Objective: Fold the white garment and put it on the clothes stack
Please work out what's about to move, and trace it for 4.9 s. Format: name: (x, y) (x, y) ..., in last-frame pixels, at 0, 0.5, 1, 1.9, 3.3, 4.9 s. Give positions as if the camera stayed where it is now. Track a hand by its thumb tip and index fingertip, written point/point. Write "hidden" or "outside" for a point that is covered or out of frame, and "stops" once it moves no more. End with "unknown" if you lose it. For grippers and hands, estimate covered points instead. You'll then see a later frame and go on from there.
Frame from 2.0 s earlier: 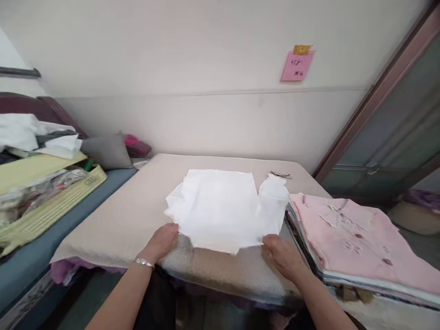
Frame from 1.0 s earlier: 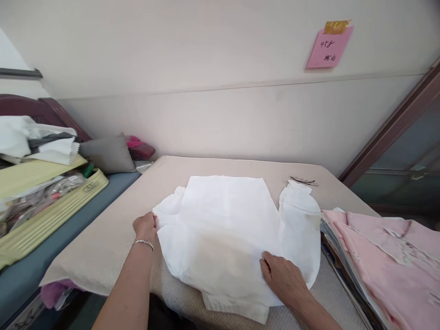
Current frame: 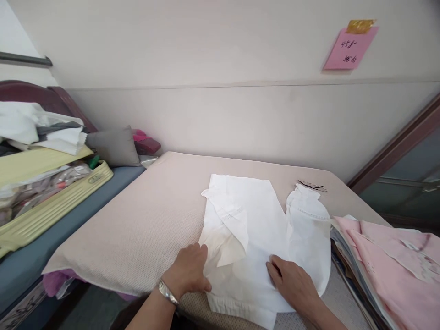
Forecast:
left hand: (208, 285)/(206, 259) (206, 271)/(212, 269) (207, 261)/(208, 268) unknown
right hand: (271, 263)/(277, 276) (218, 211)/(218, 208) unknown

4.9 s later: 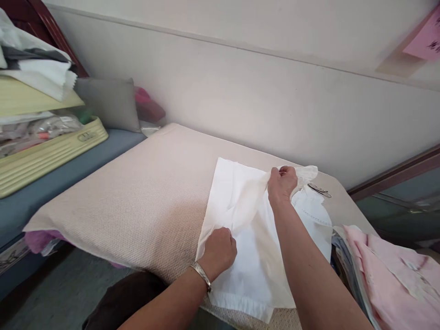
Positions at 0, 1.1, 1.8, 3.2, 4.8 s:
white shirt: (247, 229) (248, 229) (245, 231) (256, 235) (248, 220)
left hand: (229, 236)/(230, 243) (215, 236)/(221, 237) (218, 249)/(223, 242) (218, 213)/(218, 219) (305, 206)/(300, 203)
right hand: (275, 169)/(275, 167) (222, 177)/(227, 171) (244, 195)/(249, 195) (276, 271)/(279, 268) unknown

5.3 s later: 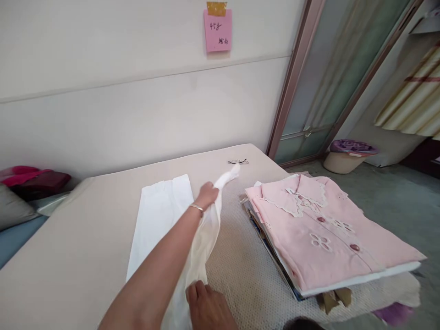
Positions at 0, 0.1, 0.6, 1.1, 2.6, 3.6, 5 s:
white shirt: (172, 247) (174, 253) (162, 265) (163, 269) (171, 262) (164, 265) (167, 257)
left hand: (218, 191)/(217, 190) (190, 186)/(189, 186) (128, 240)/(127, 236) (131, 240)/(129, 232) unknown
right hand: (198, 300)/(190, 298) (198, 315)/(190, 301) (197, 316)/(200, 302) (204, 274)/(206, 291) (181, 235)/(189, 217) (183, 284)/(175, 282) (184, 268)/(186, 269)

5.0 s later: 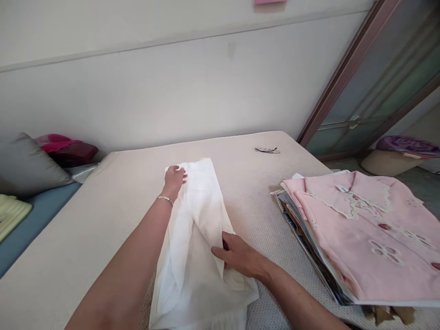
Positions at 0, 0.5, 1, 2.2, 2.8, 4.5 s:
left hand: (184, 171)/(180, 170) (188, 196)/(183, 194) (185, 195)/(184, 191) (222, 204)/(220, 191) (227, 217)/(221, 200) (197, 252)/(203, 231)
right hand: (217, 251)/(218, 253) (224, 263)/(218, 252) unknown

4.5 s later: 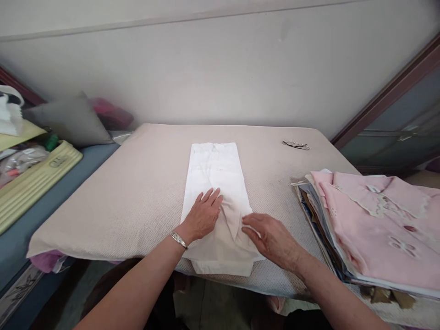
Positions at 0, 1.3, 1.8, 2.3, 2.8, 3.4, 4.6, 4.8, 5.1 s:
white shirt: (219, 206) (218, 210) (231, 248) (224, 192) (224, 210) stops
left hand: (219, 211)/(225, 198) (176, 261)/(192, 239) (173, 287)/(193, 282) (201, 185)/(202, 190) (198, 199)/(192, 202) (198, 181)/(197, 185) (230, 218)/(224, 198) (234, 230)/(228, 205) (238, 240)/(222, 207)

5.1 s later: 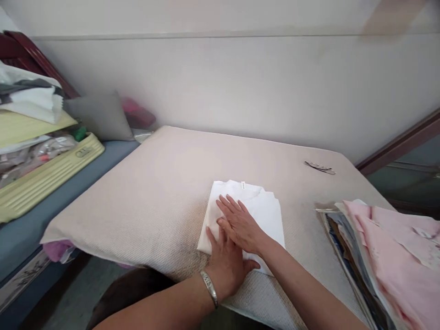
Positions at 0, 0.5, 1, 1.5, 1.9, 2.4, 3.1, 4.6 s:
left hand: (261, 266)/(244, 224) (268, 280)/(251, 232) (283, 311)/(280, 261) (251, 240)/(249, 217) unknown
right hand: (221, 220)/(219, 202) (225, 202)/(228, 185) (262, 208)/(270, 196) (281, 241)/(284, 231) (285, 272)/(287, 259) (286, 263)/(291, 263) (254, 254)/(264, 228) (268, 246)/(273, 231)

